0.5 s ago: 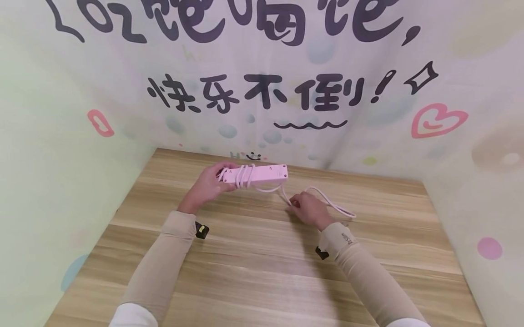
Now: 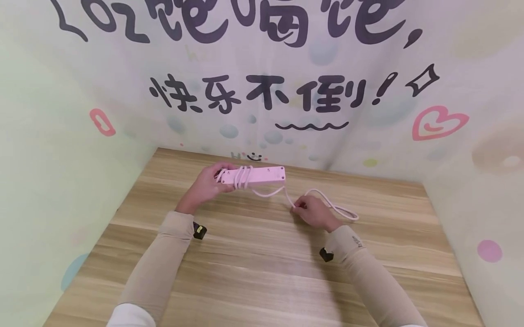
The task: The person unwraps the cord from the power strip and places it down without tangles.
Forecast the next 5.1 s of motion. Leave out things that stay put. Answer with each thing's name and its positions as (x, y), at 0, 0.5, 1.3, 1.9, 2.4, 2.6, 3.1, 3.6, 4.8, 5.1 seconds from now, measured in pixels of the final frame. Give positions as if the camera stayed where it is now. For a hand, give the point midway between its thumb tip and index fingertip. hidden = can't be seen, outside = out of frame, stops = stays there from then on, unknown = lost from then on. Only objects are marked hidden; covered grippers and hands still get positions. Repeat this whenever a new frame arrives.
pink power strip with cord: (255, 176) (257, 174) (260, 175) (263, 176) (264, 180) (265, 182) (270, 186) (270, 187) (262, 170) (262, 168)
left hand: (234, 179) (236, 178) (239, 178) (240, 179) (242, 182) (244, 183) (249, 186) (250, 187) (242, 174) (242, 173)
right hand: (293, 209) (298, 197) (301, 189) (304, 190) (310, 178) (313, 173) (321, 165) (327, 165) (313, 206) (308, 210)

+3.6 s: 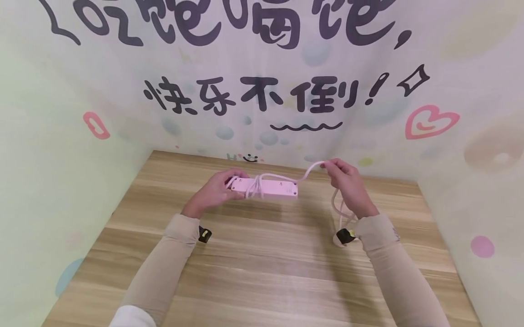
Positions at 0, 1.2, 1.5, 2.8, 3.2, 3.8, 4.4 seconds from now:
pink power strip with cord: (265, 187) (257, 171) (258, 169) (262, 174) (262, 177) (264, 183) (265, 188)
left hand: (246, 188) (237, 175) (237, 174) (240, 178) (241, 180) (243, 185) (245, 189)
right hand: (322, 165) (309, 205) (304, 210) (305, 196) (307, 192) (312, 180) (319, 168)

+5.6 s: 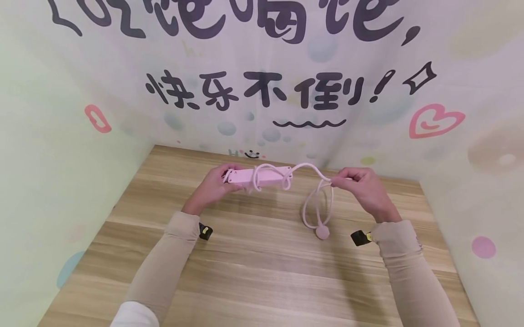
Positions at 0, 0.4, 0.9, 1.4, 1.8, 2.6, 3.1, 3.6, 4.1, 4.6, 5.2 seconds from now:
pink power strip with cord: (261, 175) (259, 172) (251, 159) (252, 157) (256, 162) (263, 179) (264, 180) (260, 179) (261, 176) (263, 186) (263, 190)
left hand: (242, 178) (240, 176) (232, 165) (231, 162) (234, 166) (243, 180) (243, 182) (240, 181) (240, 179) (242, 187) (244, 190)
right hand: (330, 182) (338, 194) (342, 202) (341, 201) (341, 192) (321, 211) (294, 200) (295, 200) (300, 191) (308, 176) (319, 166)

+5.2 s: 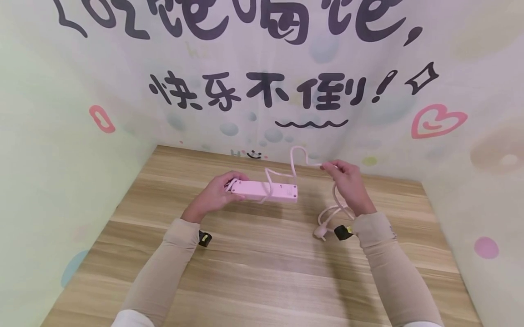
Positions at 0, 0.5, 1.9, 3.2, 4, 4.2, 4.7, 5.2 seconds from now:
pink power strip with cord: (265, 190) (262, 181) (259, 173) (262, 184) (263, 184) (260, 186) (254, 177) (255, 177)
left hand: (246, 190) (243, 182) (239, 176) (243, 182) (241, 182) (240, 182) (238, 180) (242, 184)
right hand: (321, 166) (326, 170) (323, 199) (340, 166) (358, 159) (363, 161) (356, 171) (344, 179)

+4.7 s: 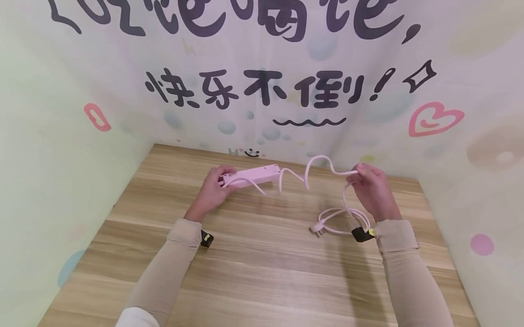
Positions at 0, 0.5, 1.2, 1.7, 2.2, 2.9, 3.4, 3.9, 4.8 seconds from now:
pink power strip with cord: (252, 176) (253, 176) (245, 171) (239, 173) (238, 177) (239, 179) (236, 178) (232, 182) hidden
left hand: (236, 179) (240, 183) (233, 179) (228, 181) (227, 185) (223, 184) (223, 185) (222, 176) (255, 138)
right hand: (354, 169) (342, 177) (328, 198) (321, 207) (310, 210) (301, 217) (304, 214) (306, 207) (315, 154)

